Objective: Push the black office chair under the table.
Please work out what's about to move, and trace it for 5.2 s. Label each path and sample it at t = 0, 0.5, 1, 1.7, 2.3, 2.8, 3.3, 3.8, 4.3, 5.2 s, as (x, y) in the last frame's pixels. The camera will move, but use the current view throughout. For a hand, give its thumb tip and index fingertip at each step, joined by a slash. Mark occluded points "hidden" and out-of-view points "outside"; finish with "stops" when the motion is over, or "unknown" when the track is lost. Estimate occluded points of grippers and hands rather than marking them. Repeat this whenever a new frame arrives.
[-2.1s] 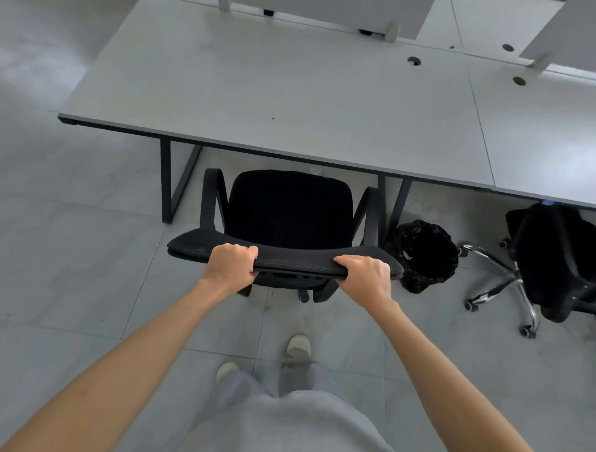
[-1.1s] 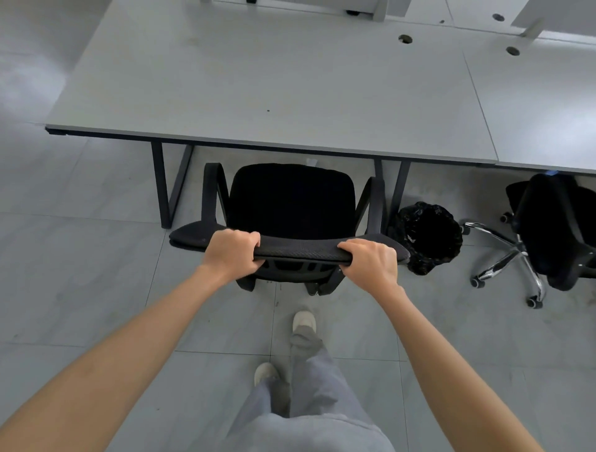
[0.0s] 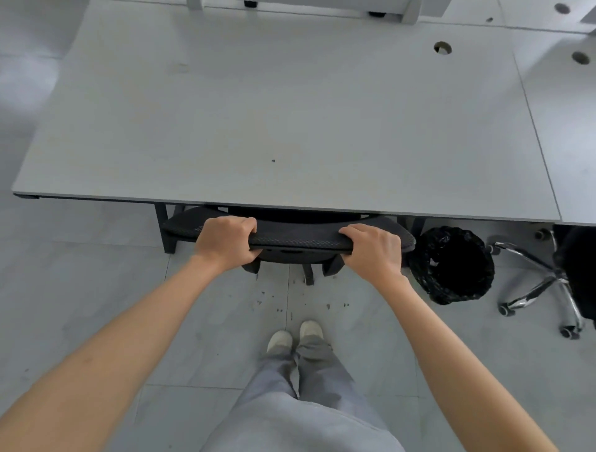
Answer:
black office chair with black base: (291, 238) (286, 237) (392, 240) stops
black office chair with chrome base: (573, 272) (573, 272) (573, 272) (573, 272) (573, 272) (573, 272) (573, 272) outside outside outside
left hand: (252, 254)/(246, 237) (263, 233)/(265, 234) (367, 340)/(386, 345) outside outside outside outside outside outside outside
right hand: (345, 249)/(342, 233) (332, 248)/(334, 238) (449, 414)/(451, 398) outside outside outside outside outside outside outside

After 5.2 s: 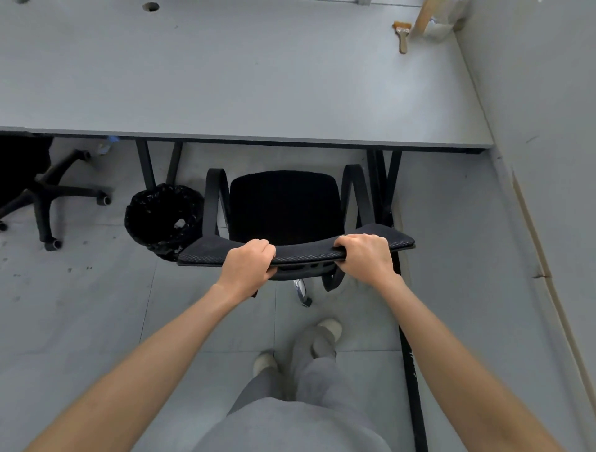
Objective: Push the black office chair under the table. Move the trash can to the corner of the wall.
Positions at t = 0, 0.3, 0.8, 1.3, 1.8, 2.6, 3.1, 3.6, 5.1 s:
black office chair with chrome base: (291, 235) (276, 262) (292, 233) (295, 217) (293, 214) (290, 202) (291, 187) stops
left hand: (264, 277)/(260, 268) (222, 323)/(220, 307) (255, 263)/(250, 249) (265, 221)/(261, 207) (265, 202)/(259, 183) (271, 145)/(265, 142) (187, 167)/(193, 156) (67, 240)/(78, 233) (136, 216)/(136, 216)
right hand: (334, 251)/(333, 241) (303, 318)/(305, 304) (326, 249)/(328, 242) (330, 205)/(329, 200) (328, 188)/(326, 180) (300, 141)/(307, 145) (275, 153)/(266, 140) (186, 199)/(178, 192) (199, 225)/(201, 222)

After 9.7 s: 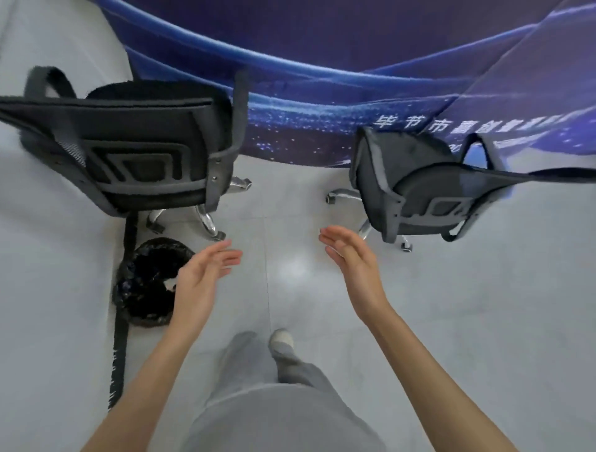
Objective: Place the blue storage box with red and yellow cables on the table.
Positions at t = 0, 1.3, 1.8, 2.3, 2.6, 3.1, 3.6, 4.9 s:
left hand: (218, 256)/(233, 244) outside outside outside outside outside outside outside
right hand: (334, 246)/(323, 232) outside outside outside outside outside outside unknown

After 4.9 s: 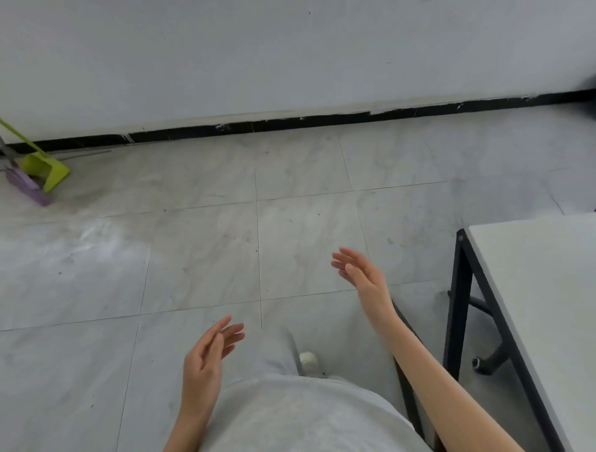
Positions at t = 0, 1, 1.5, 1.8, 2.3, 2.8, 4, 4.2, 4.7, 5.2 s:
left hand: (218, 335)/(233, 319) (415, 44)/(427, 41) (497, 18)/(510, 15) (590, 1)/outside outside outside outside outside outside outside
right hand: (346, 267)/(337, 252) (473, 89)/(474, 82) (574, 41)/(579, 30) outside outside outside outside outside outside (582, 235)/(583, 232)

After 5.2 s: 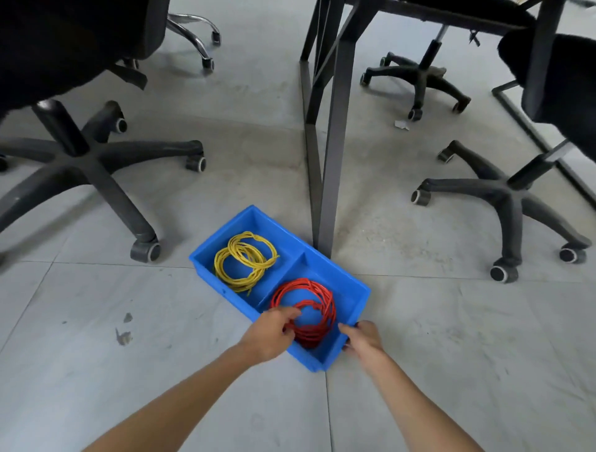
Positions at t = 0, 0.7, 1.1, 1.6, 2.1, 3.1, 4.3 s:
blue storage box with red and yellow cables: (279, 284) (308, 296) (305, 300) (419, 282) hidden outside outside
left hand: (290, 330)/(299, 316) (234, 274)/(227, 289) (220, 266)/(215, 290) (237, 95)/(215, 184) unknown
right hand: (336, 328)/(341, 331) (382, 292)/(379, 306) (391, 292)/(395, 312) outside unknown

